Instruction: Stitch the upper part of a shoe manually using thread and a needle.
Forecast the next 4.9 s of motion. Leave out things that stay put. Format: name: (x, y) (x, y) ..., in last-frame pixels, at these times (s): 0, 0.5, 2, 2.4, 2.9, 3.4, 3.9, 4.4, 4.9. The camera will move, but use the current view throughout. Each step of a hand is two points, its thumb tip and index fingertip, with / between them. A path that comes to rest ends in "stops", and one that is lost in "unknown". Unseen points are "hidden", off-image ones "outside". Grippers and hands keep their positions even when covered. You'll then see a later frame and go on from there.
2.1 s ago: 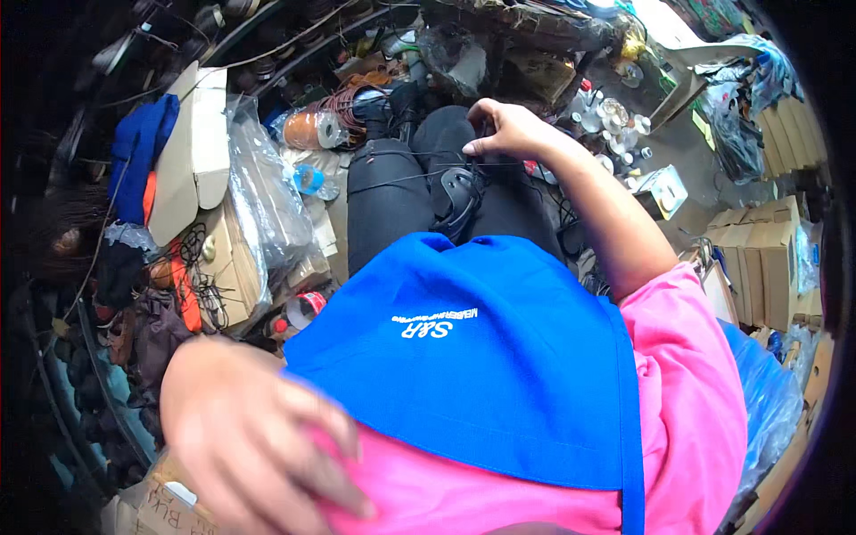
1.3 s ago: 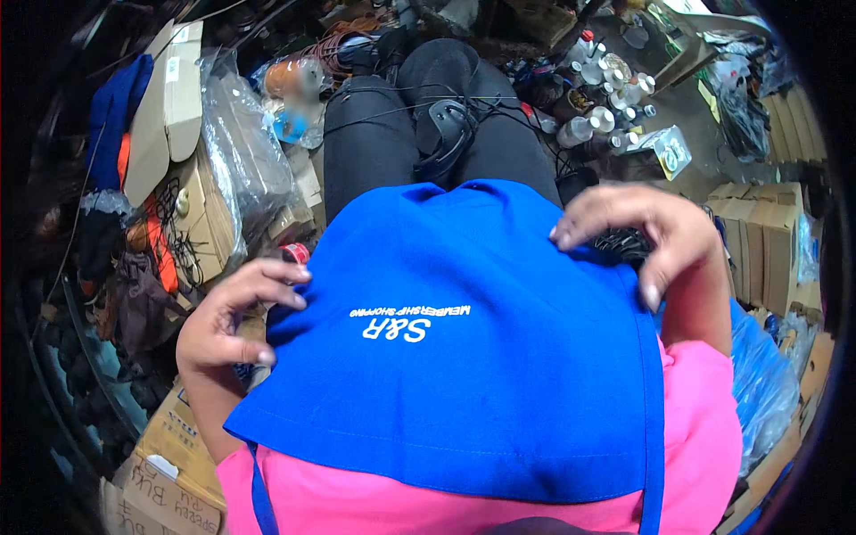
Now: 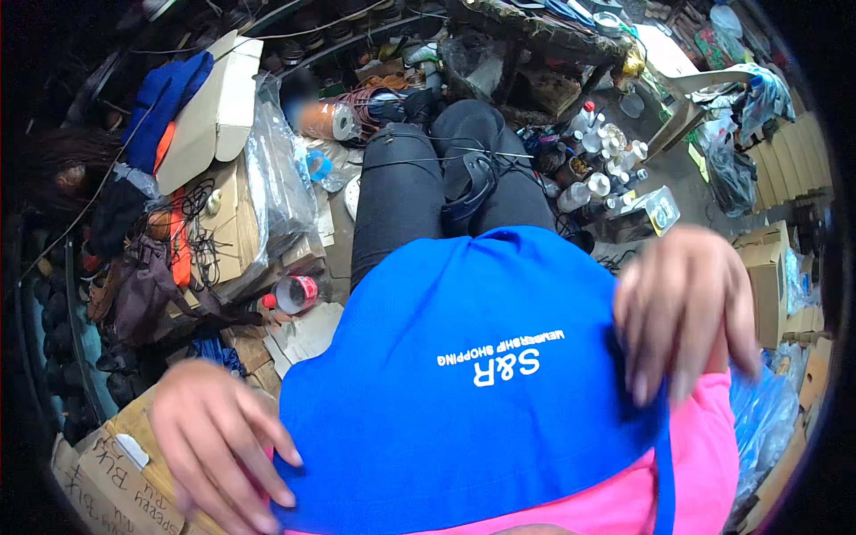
black stitching thread: (448, 159) (448, 159) (500, 163) (492, 161) (485, 132) (459, 180) (476, 152) (494, 153) (500, 154)
metal sewing needle: (512, 155) (512, 155) hidden (538, 159) hidden hidden hidden hidden (506, 145)
left hand: (199, 493)/(247, 506) (396, 181)/(413, 181) (473, 160)/(482, 156) (400, 165)/(413, 160) (434, 109)/(441, 123) unknown
right hand: (703, 399)/(622, 399) (569, 171)/(552, 165) (529, 165)/(522, 161) (566, 173)/(556, 167) (587, 85)/(572, 98) (691, 261)/(694, 254) (530, 186)/(540, 196) (592, 178)/(585, 166) (516, 155)/(512, 149)

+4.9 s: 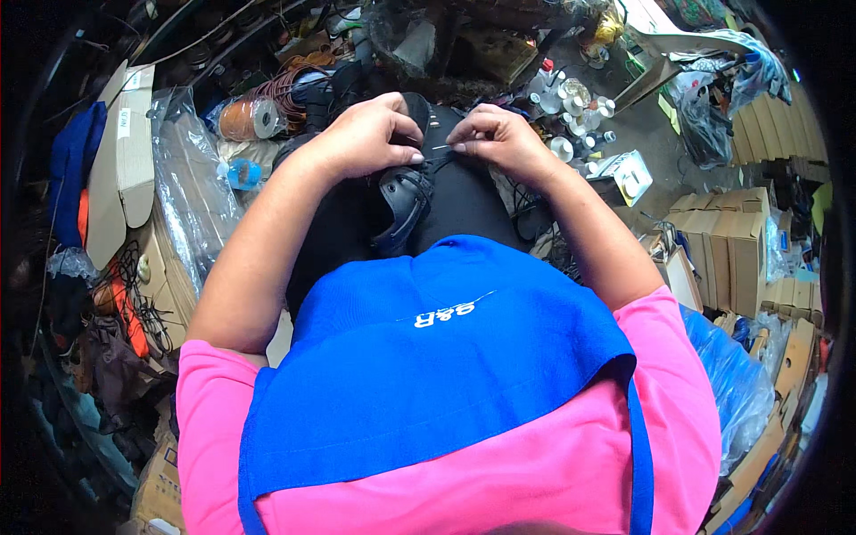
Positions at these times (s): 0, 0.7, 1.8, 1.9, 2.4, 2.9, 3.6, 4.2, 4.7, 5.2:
black stitching thread: (436, 162) (427, 165) (424, 167) (422, 167) (419, 169) (417, 167) (423, 163) (406, 165) (419, 160) (414, 188)
metal sewing needle: (443, 147) (436, 157) (439, 160) (436, 161) (427, 160) (454, 147) (484, 133) (462, 165) hidden hidden
right hand: (458, 150)/(453, 142) (450, 157)/(442, 152) (447, 164)/(441, 155) (445, 165)/(439, 156) (453, 168)/(439, 163) (437, 166)/(437, 155) (559, 72)/(529, 59) (475, 165)/(494, 162) (570, 181)/(567, 148) (425, 146)/(438, 111)

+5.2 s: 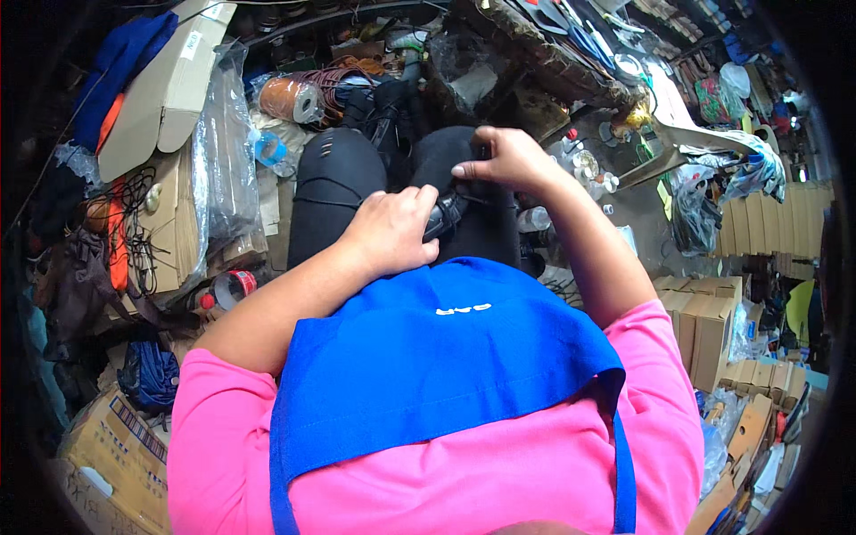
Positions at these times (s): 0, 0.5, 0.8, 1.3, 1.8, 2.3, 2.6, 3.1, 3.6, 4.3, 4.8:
left hand: (431, 241)/(428, 203) (449, 183)/(452, 161) (466, 190)/(470, 167) (456, 180)/(464, 168) (449, 183)/(467, 181) (448, 185)/(468, 182) (449, 184)/(469, 183) (450, 194)/(473, 185) (448, 196)/(474, 185) (451, 197)/(475, 185) (410, 192)/(423, 168)
right hand: (461, 173)/(478, 146) (469, 189)/(488, 172) (469, 220)/(483, 219) (493, 224)/(486, 209) (488, 217)/(480, 206) (483, 219)/(482, 212) (481, 224)/(477, 212) (483, 217)/(480, 210) (489, 216)/(478, 203) (495, 215)/(478, 203) (480, 208)/(476, 198)

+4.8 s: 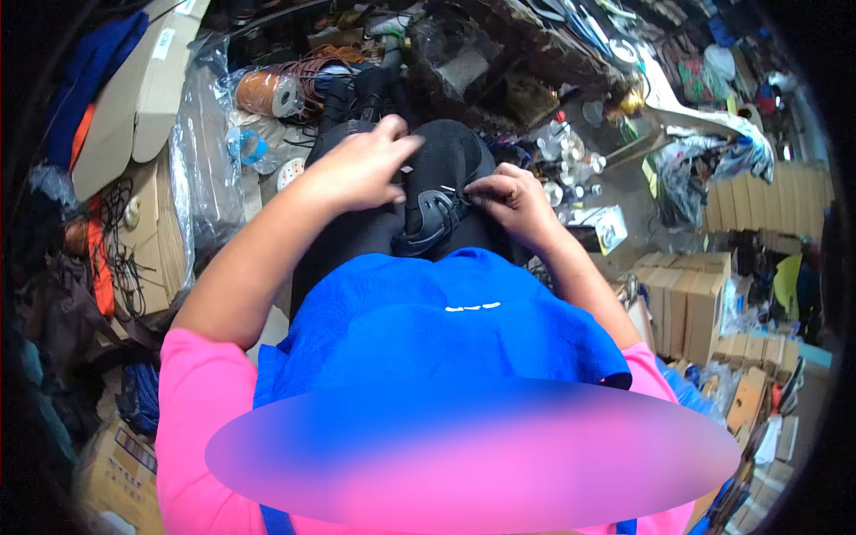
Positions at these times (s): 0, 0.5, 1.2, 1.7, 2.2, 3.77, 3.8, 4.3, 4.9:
metal sewing needle: (457, 190) (448, 187) (448, 188) (452, 190) (451, 192) (446, 182) (448, 181) (403, 173) (348, 165)
metal sewing needle: (405, 170) (380, 172) (395, 204) (434, 188) (440, 190) (476, 197) (476, 197) (471, 194) (514, 198)
left hand: (404, 185)/(418, 160) (350, 177)/(372, 157) (365, 202)/(382, 192) (415, 189)/(430, 185) (423, 189)/(436, 183) (428, 190)/(430, 179) (430, 189)/(432, 180) (426, 190)/(431, 184) (321, 164)/(324, 164)
right hand: (477, 199)/(472, 188) (480, 223)/(461, 195) (479, 223)/(458, 197) (490, 200)/(465, 190) (483, 203)/(461, 194) (488, 220)/(494, 211) (492, 223)/(496, 214) (493, 196)/(491, 183) (539, 210)/(531, 200)

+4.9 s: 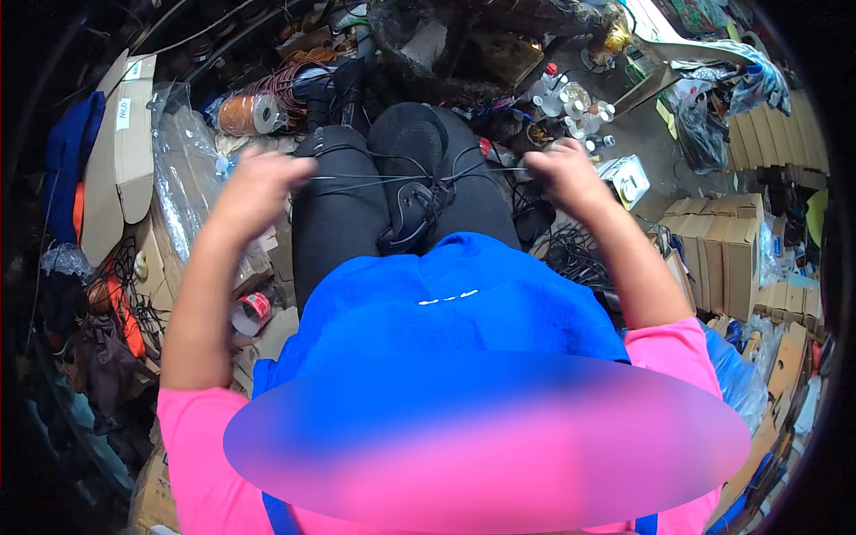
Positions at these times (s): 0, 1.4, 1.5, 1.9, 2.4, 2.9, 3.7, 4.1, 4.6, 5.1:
metal sewing needle: (321, 177) (368, 204) (376, 197) (169, 243) hidden hidden hidden hidden hidden (385, 186)
metal sewing needle: (510, 169) hidden hidden hidden (454, 159) (448, 165) (430, 177) (442, 171) (456, 163) (470, 155)
left hand: (295, 182)/(297, 181) (369, 212)/(378, 162) (368, 203)/(365, 181) (160, 214)/(163, 221) (426, 169)/(435, 124) (422, 174)/(420, 153) (413, 182)/(435, 169) (413, 179)/(427, 165) (408, 163)/(416, 134) (375, 195)/(378, 181)
right hand: (538, 178)/(528, 168) (486, 196)/(488, 180) (487, 194)/(492, 188) (603, 183)/(599, 185) (471, 159)/(468, 150) (460, 165)/(452, 156) (459, 190)/(442, 179) (446, 182)/(444, 178) (440, 175)/(436, 163) (491, 143)/(495, 141)

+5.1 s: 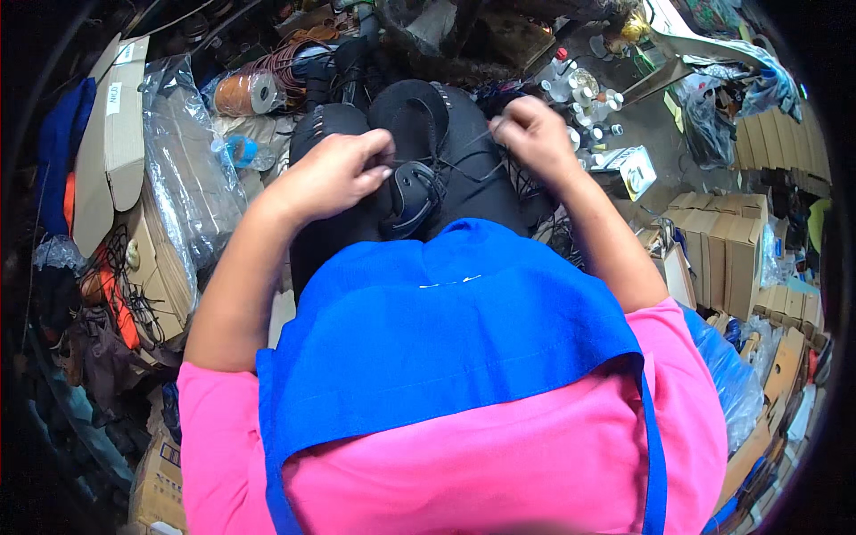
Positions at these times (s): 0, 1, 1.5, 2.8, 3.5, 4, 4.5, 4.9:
black shoe upper: (411, 163) (411, 163) (411, 163) (426, 182) (421, 169) (419, 167) stops
black stitching thread: (448, 166) (403, 159) (432, 156) (444, 176) (439, 168) (436, 160) (437, 163) (420, 155)
metal sewing needle: (479, 136) (459, 158) (459, 158) (461, 173) (453, 154) (451, 151) (449, 155) (434, 152)
left hand: (378, 176)/(380, 161) (262, 111)/(262, 155) (381, 198)/(365, 152) (453, 141)/(446, 108) (430, 142)/(443, 129) (424, 153)/(449, 131) (409, 141)/(434, 123) (361, 172)/(378, 160)
right hand: (501, 124)/(505, 123) (517, 173)/(536, 177) (555, 142)/(552, 96) (475, 187)/(496, 180) (490, 168)/(470, 152) (480, 162)/(463, 149) (466, 162)/(458, 150) (479, 188)/(451, 161)

